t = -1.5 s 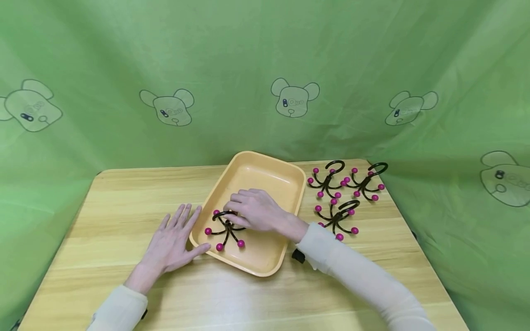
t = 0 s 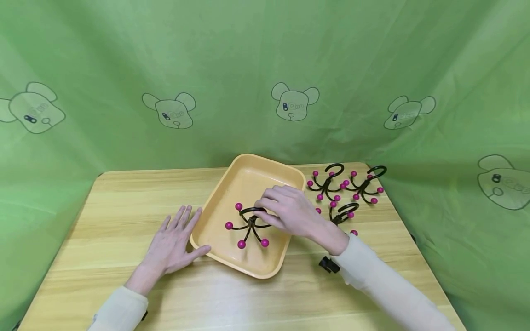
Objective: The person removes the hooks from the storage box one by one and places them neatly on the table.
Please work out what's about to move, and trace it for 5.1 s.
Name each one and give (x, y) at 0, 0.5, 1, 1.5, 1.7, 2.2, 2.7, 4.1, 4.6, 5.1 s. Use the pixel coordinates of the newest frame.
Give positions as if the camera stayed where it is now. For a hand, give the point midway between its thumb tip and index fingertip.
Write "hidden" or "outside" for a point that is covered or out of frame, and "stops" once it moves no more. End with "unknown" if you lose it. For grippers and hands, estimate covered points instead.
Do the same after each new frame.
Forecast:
black multi-prong hook with pink ball tips: (252, 223) (267, 228) (283, 237) (305, 240) (315, 241) (332, 247) (345, 249) (379, 232) (382, 225) (381, 220)
right hand: (268, 209) (284, 213) (306, 223) (331, 229) (340, 231) (358, 237) (373, 240) (409, 217) (412, 208) (409, 205)

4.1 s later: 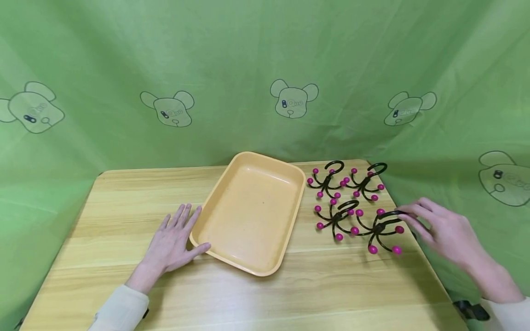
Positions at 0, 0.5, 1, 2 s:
black multi-prong hook with pink ball tips: (378, 229) (382, 222) (381, 217) hidden
right hand: (409, 214) (412, 205) (409, 202) unknown

